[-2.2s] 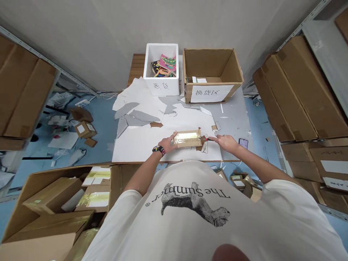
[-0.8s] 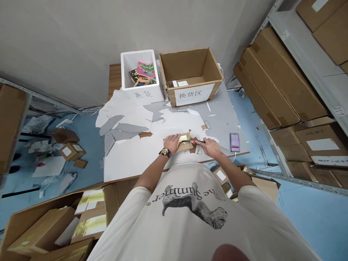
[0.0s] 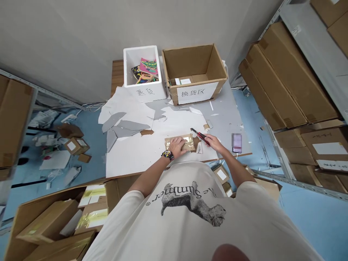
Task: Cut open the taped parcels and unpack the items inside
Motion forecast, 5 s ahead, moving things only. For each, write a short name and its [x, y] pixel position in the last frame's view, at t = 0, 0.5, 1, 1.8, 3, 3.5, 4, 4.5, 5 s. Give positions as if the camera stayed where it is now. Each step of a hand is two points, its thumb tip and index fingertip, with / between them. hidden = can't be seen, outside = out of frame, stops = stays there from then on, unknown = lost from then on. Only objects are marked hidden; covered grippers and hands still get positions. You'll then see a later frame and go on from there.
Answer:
red and black utility knife: [201, 136] [204, 143] [208, 146] [167, 141] [161, 150] [162, 147] [162, 149] [164, 150] [161, 154]
left hand: [187, 151]/[187, 142] [187, 152]/[188, 145] [188, 152]/[189, 145] [170, 141]/[170, 141] [161, 151]/[163, 151] [161, 149]/[162, 147] [159, 150]/[162, 148] [163, 151]/[166, 150] [161, 156]/[165, 154]
right hand: [204, 137]/[200, 136] [205, 144]/[203, 145] [205, 147]/[209, 149] [180, 152]/[177, 146] [179, 150]/[176, 145] [177, 151]/[176, 146] [174, 153]/[174, 146] [176, 149]/[176, 150] [177, 150]/[176, 151]

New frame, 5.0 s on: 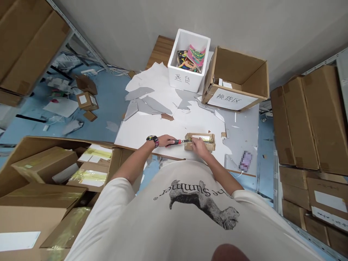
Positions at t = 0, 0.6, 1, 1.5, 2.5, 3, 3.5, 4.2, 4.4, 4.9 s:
red and black utility knife: [176, 142] [169, 147] [172, 149] [180, 144] [164, 137] [164, 137] [164, 135] [207, 134] [202, 136] [199, 136]
small taped cardboard parcel: [200, 142] [200, 142] [200, 142] [200, 142] [198, 141] [199, 132] [198, 135] stops
left hand: [177, 144]/[179, 144] [168, 145]/[170, 146] [172, 151]/[173, 145] [176, 147]/[180, 141] [186, 140]/[185, 138] [181, 140]/[185, 134] [164, 143]/[160, 137] [187, 138]/[183, 126] [187, 140]/[187, 125] [187, 142]/[189, 126]
right hand: [193, 145]/[191, 145] [197, 144]/[194, 143] [195, 140]/[192, 133] [195, 139]/[192, 134] [209, 142]/[209, 138] [214, 142]/[209, 141] [214, 144]/[210, 146] [202, 135]/[200, 130] [200, 137]/[197, 134] [200, 137]/[197, 137]

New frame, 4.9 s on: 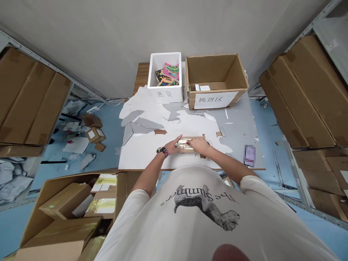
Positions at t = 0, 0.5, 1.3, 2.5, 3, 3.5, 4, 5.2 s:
red and black utility knife: [190, 144] [199, 145] [213, 147] [229, 153] [219, 155] [220, 154] [219, 151] [222, 147]
small taped cardboard parcel: [191, 144] [191, 145] [193, 145] [196, 146] stops
left hand: [182, 151]/[181, 135] [183, 152]/[181, 135] [184, 152]/[182, 135] [187, 149]/[187, 134] [197, 146]/[203, 140] [200, 145]/[204, 140] stops
right hand: [192, 144]/[190, 144] [199, 148]/[198, 147] [212, 147]/[211, 147] [228, 157]/[225, 150] [217, 158]/[216, 151] [220, 158]/[217, 150] [218, 155]/[214, 147] [221, 152]/[214, 145]

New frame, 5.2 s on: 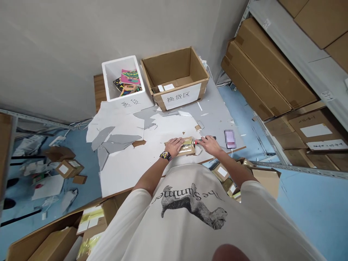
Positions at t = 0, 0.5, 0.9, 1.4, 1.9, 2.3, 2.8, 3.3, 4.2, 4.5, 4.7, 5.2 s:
red and black utility knife: [202, 141] [203, 138] [207, 141] [204, 149] [200, 149] [201, 149] [208, 150] [166, 147] [161, 157] [147, 158] [148, 161] [159, 155]
left hand: [182, 144]/[185, 140] [182, 145]/[185, 141] [182, 146]/[185, 141] [188, 156]/[186, 149] [187, 156]/[187, 150] [187, 156]/[189, 151] [187, 152]/[187, 145] [169, 149]/[168, 146] [160, 158]/[162, 154] [147, 158]/[150, 156] [149, 164]/[149, 160] [159, 158]/[162, 153]
right hand: [204, 145]/[195, 140] [205, 141]/[197, 138] [210, 144]/[205, 139] [206, 149]/[202, 148] [199, 147]/[198, 150] [200, 147]/[201, 151] [205, 147]/[206, 150] [177, 152]/[172, 147] [177, 153]/[175, 153] [179, 149]/[175, 146] [176, 149]/[171, 143] [176, 147]/[170, 143]

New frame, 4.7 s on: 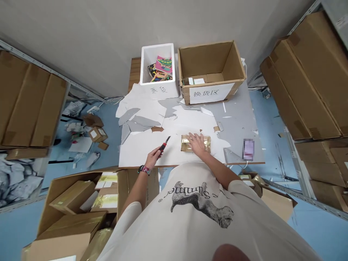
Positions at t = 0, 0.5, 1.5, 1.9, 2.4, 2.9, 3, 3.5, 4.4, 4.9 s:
red and black utility knife: [163, 147] [174, 145] [169, 141] [165, 142] stops
left hand: [162, 150]/[163, 147] [172, 147]/[175, 144] [166, 143]/[169, 139] [163, 146]/[162, 141] [187, 145]/[190, 144] [191, 143]/[189, 146] [190, 144]/[190, 147] [188, 152]/[190, 152] [186, 150]/[190, 134] [187, 148]/[190, 134]
right hand: [190, 144]/[186, 136] [190, 141]/[185, 136] [189, 142]/[186, 138] [204, 144]/[203, 140] [203, 134]/[201, 134] [198, 149]/[198, 149] [197, 153]/[197, 154] [195, 152]/[198, 153] [201, 149]/[196, 146] [189, 146]/[189, 139]

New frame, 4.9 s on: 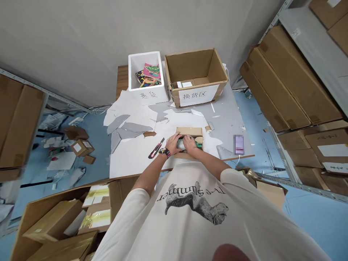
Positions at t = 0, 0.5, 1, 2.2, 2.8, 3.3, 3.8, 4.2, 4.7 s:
small taped cardboard parcel: [189, 142] [188, 141] [191, 142] [182, 131] [181, 128] stops
green and white product box: [188, 144] [183, 142] [185, 139] [162, 137] [181, 147] stops
left hand: [182, 150]/[183, 136] [182, 149]/[180, 135] [186, 143]/[181, 135] [157, 140]/[150, 133] [185, 153]/[180, 144] [184, 153]/[181, 142] [181, 154]/[178, 149] [184, 152]/[180, 151] [187, 153]/[181, 143]
right hand: [184, 147]/[182, 140] [188, 145]/[185, 137] [193, 146]/[192, 142] [190, 131]/[193, 128] [185, 148]/[184, 139] [184, 152]/[183, 151] [185, 148]/[181, 142] [185, 147]/[183, 144] [186, 150]/[181, 145]

